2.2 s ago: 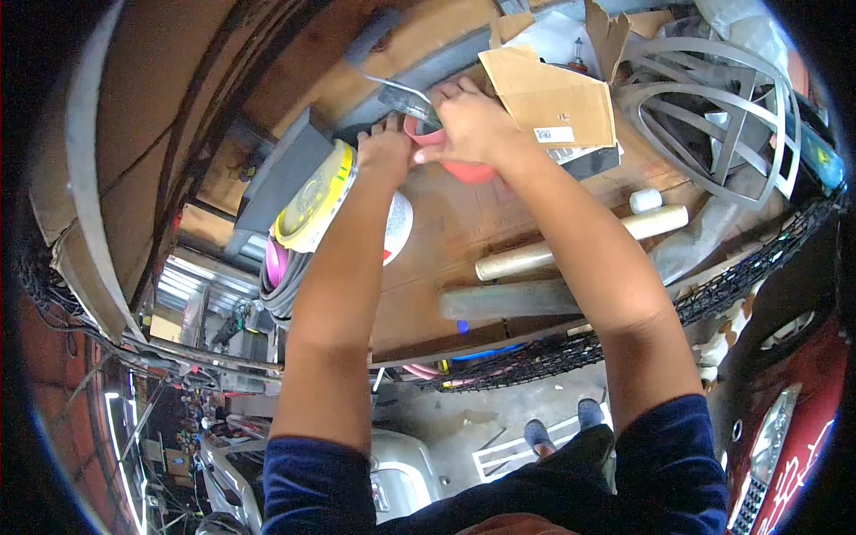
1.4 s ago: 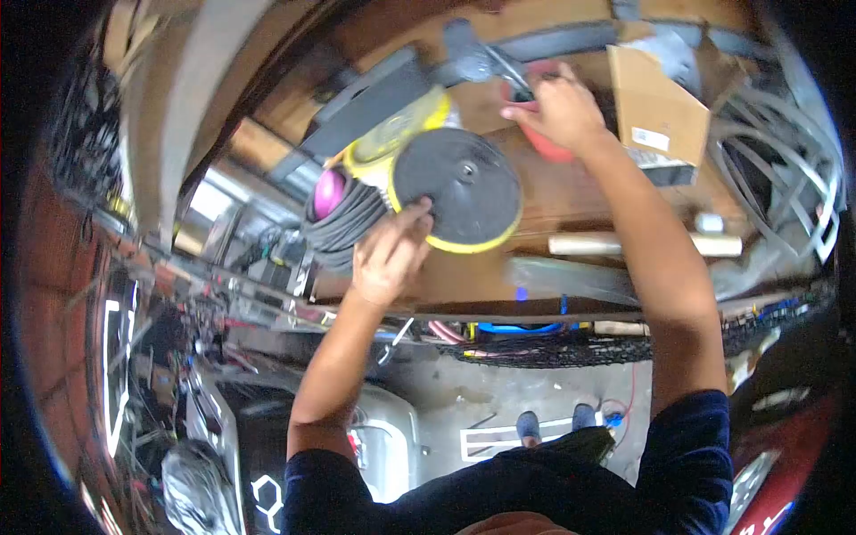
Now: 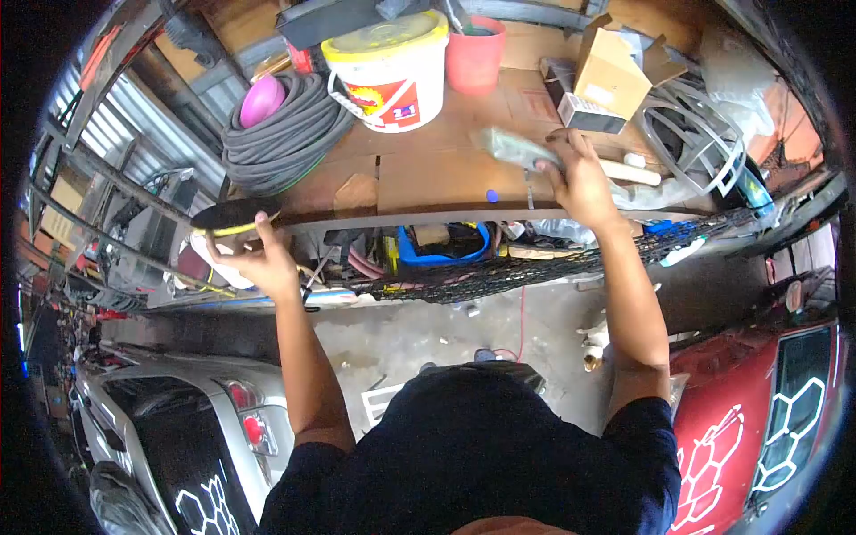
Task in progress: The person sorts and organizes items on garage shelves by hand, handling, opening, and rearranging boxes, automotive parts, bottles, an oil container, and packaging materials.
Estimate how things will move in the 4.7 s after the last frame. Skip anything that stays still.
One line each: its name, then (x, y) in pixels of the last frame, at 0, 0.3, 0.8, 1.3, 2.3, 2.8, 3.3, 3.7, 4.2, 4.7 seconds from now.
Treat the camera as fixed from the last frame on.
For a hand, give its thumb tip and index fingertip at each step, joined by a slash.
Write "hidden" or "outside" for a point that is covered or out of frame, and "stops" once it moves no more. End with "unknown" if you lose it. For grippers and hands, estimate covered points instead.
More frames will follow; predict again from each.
long plastic-wrapped trim piece: (588, 174) (627, 63) (525, 204) (454, 205) (503, 47) (516, 5) stops
brown cardboard box with car part: (613, 75) (613, 75) (613, 75) (613, 75) (613, 75) (613, 75) (613, 74) (589, 96) (482, 135) (503, 154)
left hand: (264, 213)/(211, 230) (260, 220)/(214, 251) (341, 243)/(305, 235) (396, 206)/(405, 211) (386, 158)/(371, 157) (384, 158)/(374, 163) (397, 155)/(385, 162) (444, 159)/(415, 136) (427, 154)/(425, 143) (456, 162)/(443, 139)
right hand: (547, 163)/(550, 145) (619, 85)/(624, 77) (437, 201)/(433, 174) (509, 209)/(518, 176) outside outside (633, 79)/(648, 57) (621, 158)/(619, 142) (519, 185)/(512, 173) (529, 161)/(528, 131)

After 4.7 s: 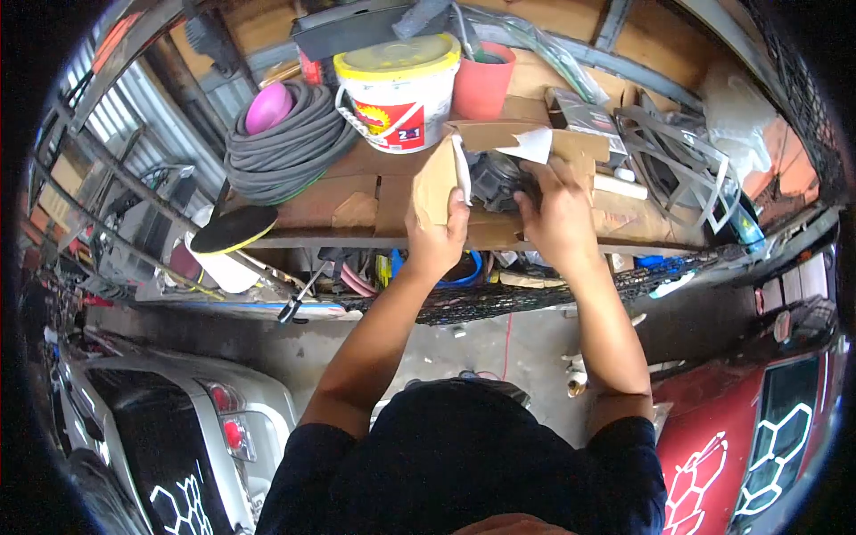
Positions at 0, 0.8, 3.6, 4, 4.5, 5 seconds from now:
brown cardboard box with car part: (503, 185) (511, 142) hidden hidden hidden hidden
left hand: (458, 193)/(447, 168) (489, 202)/(501, 100) unknown
right hand: (530, 195)/(531, 166) (558, 146)/(559, 129) unknown

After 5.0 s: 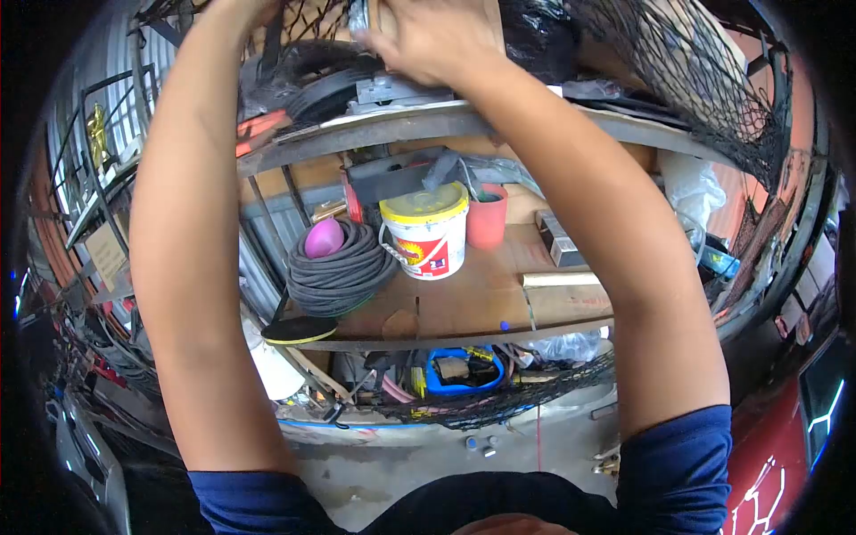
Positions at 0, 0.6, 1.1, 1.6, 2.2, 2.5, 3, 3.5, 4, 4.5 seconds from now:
brown cardboard box with car part: (439, 27) (460, 45) hidden hidden hidden hidden hidden hidden hidden hidden
black cargo net: (682, 74) (671, 93) (396, 37) hidden hidden hidden hidden hidden hidden hidden
Pro Kit printed box lid: (559, 239) (559, 239) (559, 239) (570, 224) (503, 258) (489, 270) (491, 267) (501, 263) (506, 256) (510, 247)
left hand: outside (333, 22)/(308, 10) (432, 350)/(438, 295) (461, 306)/(447, 293) (494, 281)/(473, 248) (476, 287)/(457, 259) (471, 276)/(463, 268) (470, 258)/(472, 268) (474, 252)/(474, 262) (481, 248)/(475, 244)
right hand: (364, 41)/outside (386, 94)/(410, 34) (533, 325)/(539, 300) (551, 243)/(583, 217) (543, 295)/(556, 261) (536, 299)/(540, 281) (520, 290)/(524, 275) (528, 270)/(529, 263) (537, 247)/(532, 246) (516, 280)/(530, 236)

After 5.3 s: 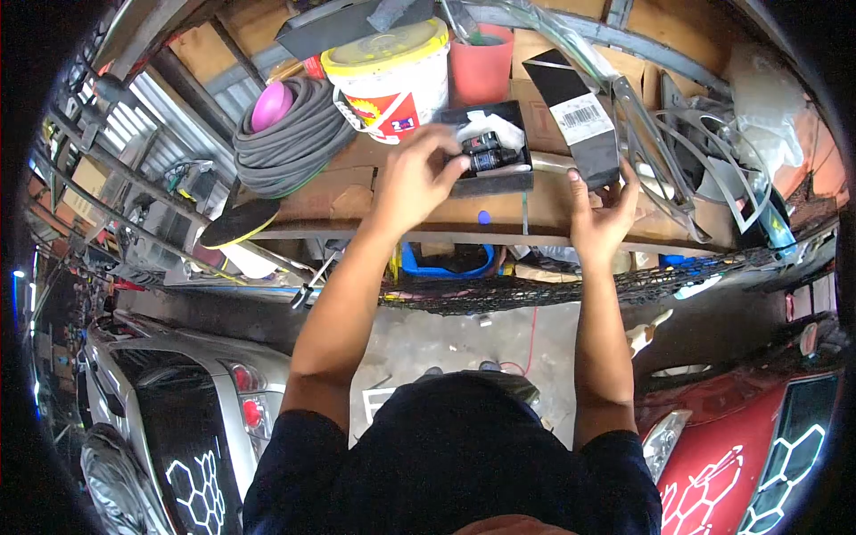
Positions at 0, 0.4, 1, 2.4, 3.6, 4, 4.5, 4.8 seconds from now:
Pro Kit printed box lid: (575, 115) (594, 120) (591, 121) (588, 123) (596, 125) (594, 126) (588, 121) (585, 120)
small amber coating bottle: (487, 159) (493, 135) (512, 57) (456, 82) (529, 177) (528, 181) (471, 133) (474, 139)
left hand: (466, 169)/(463, 148) (502, 158)/(514, 138) (476, 64)/(498, 16) (430, 70)/(442, 67) (569, 131)/(541, 127) (563, 132)/(541, 127) (485, 110)/(474, 101) (465, 132)/(470, 116)

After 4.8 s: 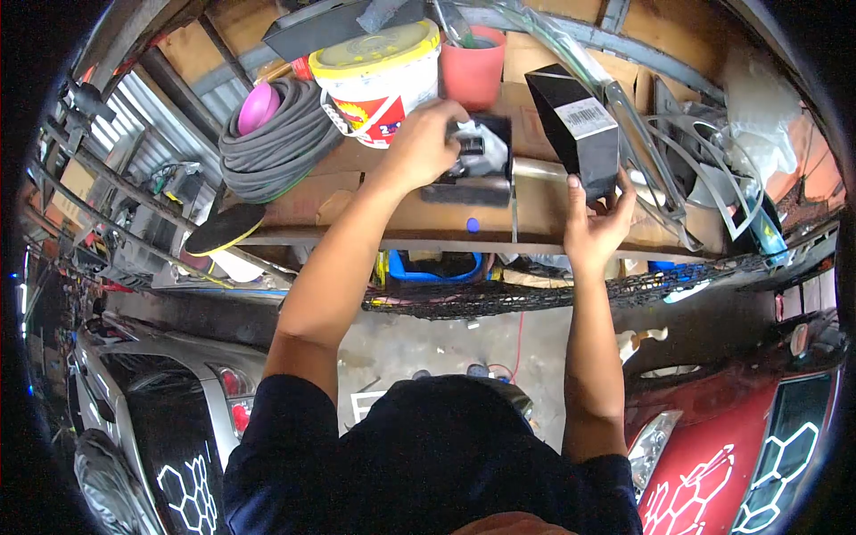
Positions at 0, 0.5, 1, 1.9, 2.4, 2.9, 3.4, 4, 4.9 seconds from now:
Pro Kit printed box lid: (578, 127) (571, 123) (570, 125) (572, 125) (486, 138) (461, 138) (462, 153) (464, 148) (407, 152)
black box base: (469, 163) (469, 163) (469, 163) (469, 163) (454, 185) (461, 187) (460, 192) hidden hidden
small amber coating bottle: (464, 144) (458, 153) (451, 162) (451, 162) hidden hidden hidden hidden hidden
left hand: (455, 138)/(460, 121) (482, 182)/(490, 167) (465, 148)/(475, 129) (441, 170)/(448, 157) (423, 128)/(427, 122) (426, 117)/(434, 140) (434, 124)/(436, 153) (399, 130)/(410, 134) (381, 171)/(366, 127)
right hand: (573, 179)/(613, 165) (569, 179)/(610, 165) (571, 179)/(611, 166) (568, 177)/(613, 166) (500, 199)/(530, 160) (468, 181)/(503, 136) (480, 174)/(510, 139) (427, 190)/(441, 117) (400, 189)/(403, 117)

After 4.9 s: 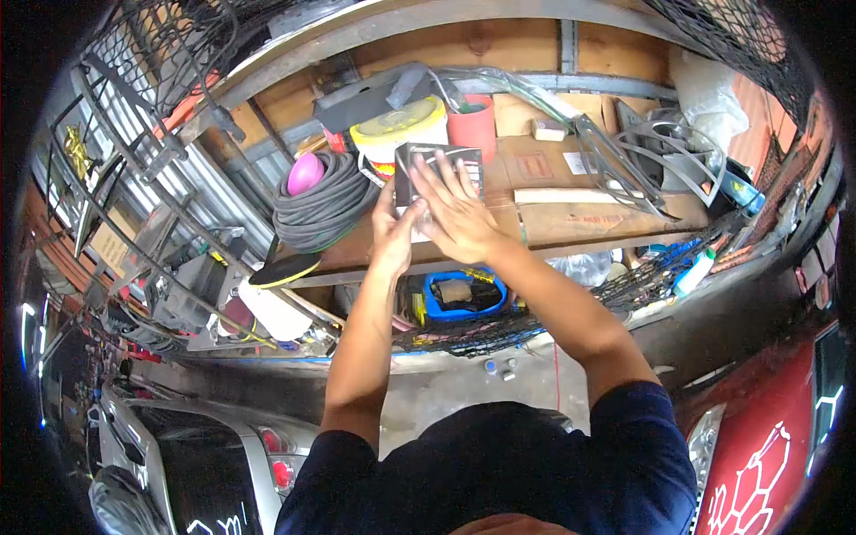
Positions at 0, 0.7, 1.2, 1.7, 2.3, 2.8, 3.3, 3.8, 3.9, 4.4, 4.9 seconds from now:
Pro Kit printed box lid: (439, 185) (457, 194) (499, 219) (491, 181) (402, 89) (381, 92) (378, 99) stops
dark gray tray: (364, 99) (364, 99) (393, 84) (388, 94) (414, 81) (436, 71) (436, 71) (436, 71) (436, 71) hidden hidden
white spray bottle with purple label: (548, 131) (548, 131) (548, 131) (548, 131) (548, 131) (548, 131) (549, 132) (491, 162) (483, 182) (495, 226) (487, 284)
left hand: (422, 203)/(406, 175) (362, 148)/(330, 124) (402, 108)/(382, 101) (381, 114)/(352, 104) (348, 94)/(347, 88) (348, 96)/(335, 94) (369, 123)/(343, 117) (452, 201)/(424, 162) (485, 205)/(468, 164) (482, 243)/(499, 226) (478, 296)/(494, 278)
right hand: (435, 215)/(432, 163) (478, 173)/(480, 162) (532, 193)/(523, 190) (525, 162)/(515, 154) (404, 63)/(412, 56) (402, 97)/(418, 66) (554, 147)/(563, 130) (505, 177)/(497, 159) (499, 194)/(493, 176) (526, 182)/(501, 184) (497, 245)/(480, 255)

